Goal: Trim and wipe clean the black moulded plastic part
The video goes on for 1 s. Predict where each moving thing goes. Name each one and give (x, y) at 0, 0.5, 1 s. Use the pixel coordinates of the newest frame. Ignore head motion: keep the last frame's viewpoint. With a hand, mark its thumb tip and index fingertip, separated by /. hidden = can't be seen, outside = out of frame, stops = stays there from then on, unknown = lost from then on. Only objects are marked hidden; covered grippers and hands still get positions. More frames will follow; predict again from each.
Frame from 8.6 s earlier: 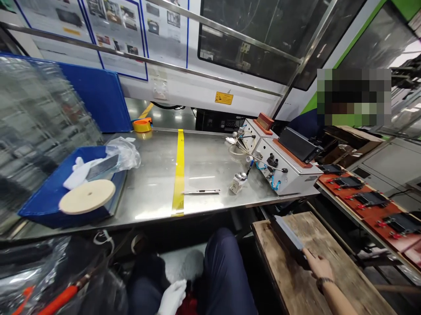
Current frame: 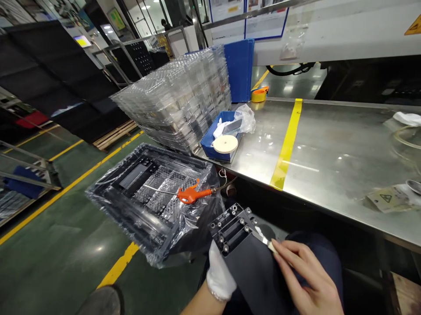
slim metal trimming knife: (268, 243) (276, 232) (284, 232)
right hand: (280, 260)/(274, 245) (285, 247)/(278, 232) (292, 248)/(285, 235)

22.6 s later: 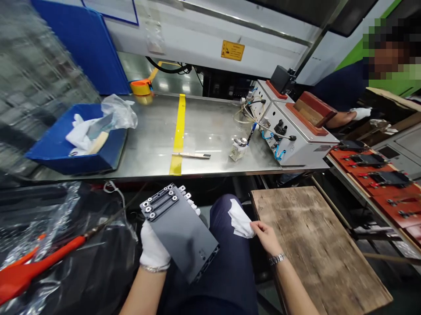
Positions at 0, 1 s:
black moulded plastic part: (180, 232) (183, 209)
white wiping cloth: (241, 220) (257, 164)
left hand: (157, 206)/(177, 189) (164, 184)/(180, 179)
right hand: (249, 221)/(250, 226) (257, 154)/(259, 153)

